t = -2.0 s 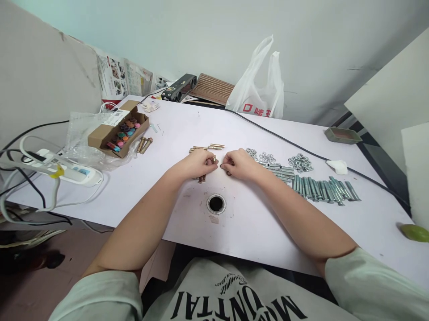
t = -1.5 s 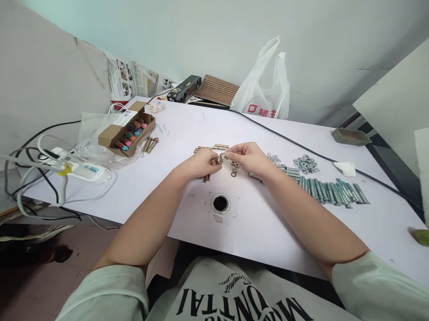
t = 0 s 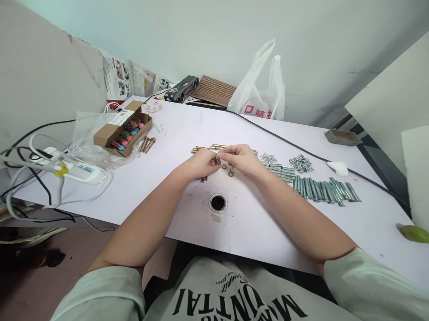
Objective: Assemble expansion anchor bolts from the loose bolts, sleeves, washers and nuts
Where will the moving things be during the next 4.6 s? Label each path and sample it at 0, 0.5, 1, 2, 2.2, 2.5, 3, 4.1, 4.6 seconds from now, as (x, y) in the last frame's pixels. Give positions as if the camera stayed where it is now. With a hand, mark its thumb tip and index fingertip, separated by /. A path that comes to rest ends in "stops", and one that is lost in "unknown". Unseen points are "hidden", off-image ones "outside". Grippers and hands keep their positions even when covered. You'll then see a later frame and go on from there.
brass bolt with sleeve: (216, 160) (216, 161) (216, 160) (217, 158) (217, 162) (216, 161) (216, 159) (157, 143) (158, 147)
brass hex nut: hidden hidden (231, 158) (219, 157) (219, 162) (218, 161) (217, 158) (159, 142) (161, 142)
left hand: (218, 166)/(215, 168) (218, 168)/(217, 169) (220, 168)/(215, 169) (219, 167)/(212, 168) (219, 168)/(215, 169) (219, 169)/(217, 170) (220, 169)/(218, 169) (164, 146)/(157, 145) (223, 173)/(212, 176)
right hand: (218, 155)/(217, 157) (220, 155)/(217, 156) (232, 162)/(230, 161) (217, 163)/(218, 154) (220, 157)/(232, 167) (228, 145)/(229, 167) (236, 139)/(231, 167) (229, 158)/(231, 165) (238, 156)/(240, 158)

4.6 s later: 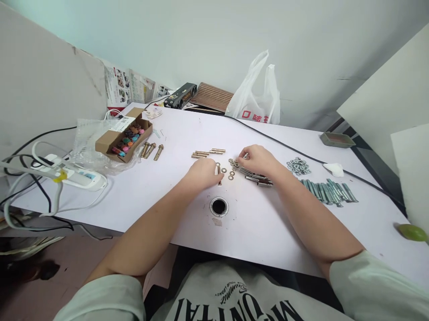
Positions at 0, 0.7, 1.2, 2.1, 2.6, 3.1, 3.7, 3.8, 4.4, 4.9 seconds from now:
brass sleeve tube: (217, 152) (217, 152) (217, 152) (222, 155) (211, 166) (208, 167) hidden hidden hidden hidden
flat brass washer: (232, 173) (231, 174) (231, 162) hidden hidden hidden (213, 158) (214, 157) (215, 165) hidden
brass hex nut: hidden hidden hidden hidden hidden hidden hidden hidden (231, 161) (218, 164)
left hand: (223, 176)/(212, 180) (219, 167)/(216, 172) (219, 181)/(223, 178) (213, 173)/(212, 173) (214, 174)/(215, 172) (213, 173)/(215, 170) (216, 171)/(209, 171) (216, 171)/(210, 171) (215, 175)/(214, 176) (216, 174)/(211, 176)
right hand: (237, 159)/(239, 161) (232, 175)/(234, 174) (231, 161)/(231, 162) (230, 157)/(228, 156) (224, 162)/(226, 166) (211, 165)/(211, 166) (210, 159)/(212, 161) (211, 158)/(213, 161) (230, 162)/(234, 164) (223, 167)/(219, 166)

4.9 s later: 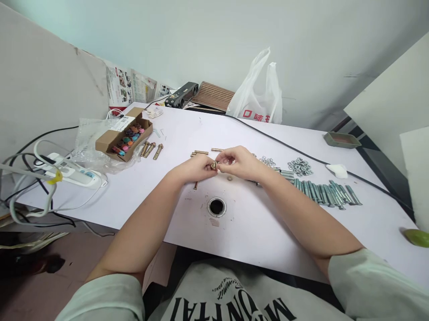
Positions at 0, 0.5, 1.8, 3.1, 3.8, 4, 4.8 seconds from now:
brass bolt: (212, 166) (214, 166) (215, 167) (220, 159) (174, 154) (163, 153) (163, 153)
brass bolt: (202, 184) (202, 184) (202, 184) (202, 184) (202, 184) (202, 184) (212, 167)
brass hex nut: (217, 164) (217, 165) (218, 167) (226, 159) (179, 150) (168, 148) (168, 148)
left hand: (215, 174)/(210, 177) (219, 173)/(209, 175) (217, 175)/(211, 178) (217, 162)/(216, 166) unknown
right hand: (221, 167)/(217, 166) (216, 167)/(217, 164) (221, 162)/(221, 164) (225, 154)/(232, 171) (226, 159)/(240, 168) (229, 157)/(242, 166) (232, 171)/(237, 173)

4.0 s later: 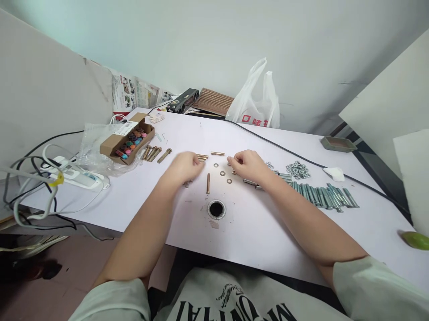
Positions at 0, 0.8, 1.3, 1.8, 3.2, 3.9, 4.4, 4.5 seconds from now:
brass bolt: (208, 183) (212, 171) (211, 170) (216, 169) (205, 167) (203, 167) stops
left hand: (201, 163)/(196, 167) (213, 166)/(214, 170) (214, 165)/(213, 168) (215, 168)/(217, 169) (215, 170)/(216, 171) stops
right hand: (229, 160)/(241, 169) (232, 174)/(237, 175) (220, 176)/(223, 175) (221, 174)/(225, 177) (224, 156)/(224, 154) (227, 154)/(226, 153) (223, 157)/(222, 155) (221, 158)/(220, 155)

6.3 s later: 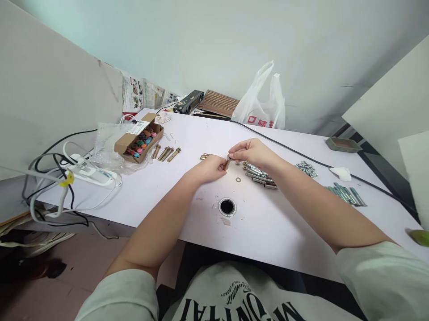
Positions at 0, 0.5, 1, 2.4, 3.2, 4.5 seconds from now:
left hand: (225, 172)/(225, 173) (232, 172)/(227, 174) (243, 174)/(234, 175) (238, 173)/(231, 173) (238, 174)/(225, 175) (241, 172)/(228, 177)
right hand: (229, 158)/(229, 154) (225, 163)/(225, 159) (232, 163)/(233, 161) (231, 168)/(225, 169) (232, 171)/(232, 161) (247, 158)/(244, 173)

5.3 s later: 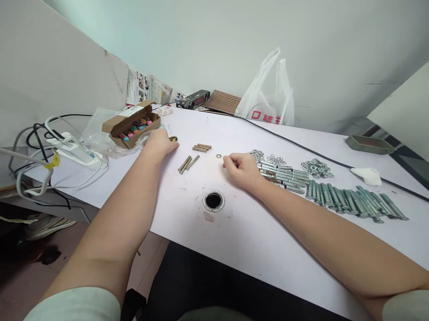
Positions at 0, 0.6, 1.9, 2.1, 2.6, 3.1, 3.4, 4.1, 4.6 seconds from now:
brass bolt: (192, 162) (193, 162) (221, 164) (222, 164) (222, 164) (222, 164) (222, 164) (222, 163) (223, 161)
brass sleeve tube: (204, 145) (204, 145) hidden hidden hidden hidden hidden (202, 139) (223, 153)
flat brass washer: hidden hidden (223, 156) (223, 155) (223, 158) (224, 157) (225, 164) (228, 196) (228, 196)
left hand: (180, 146)/(171, 145) (198, 164)/(194, 161) (224, 161)/(225, 163) (224, 163)/(224, 163) (225, 165)/(225, 165) (225, 163)/(226, 163) (225, 161)/(225, 160) (222, 171)/(222, 172) (225, 171)/(224, 172)
right hand: (224, 159)/(227, 172) (234, 173)/(241, 173) (224, 153)/(229, 162) (222, 153)/(228, 164) (240, 143)/(243, 149) (232, 151)/(230, 153) (220, 150)/(216, 144) (210, 143)/(213, 145) (232, 149)/(231, 154)

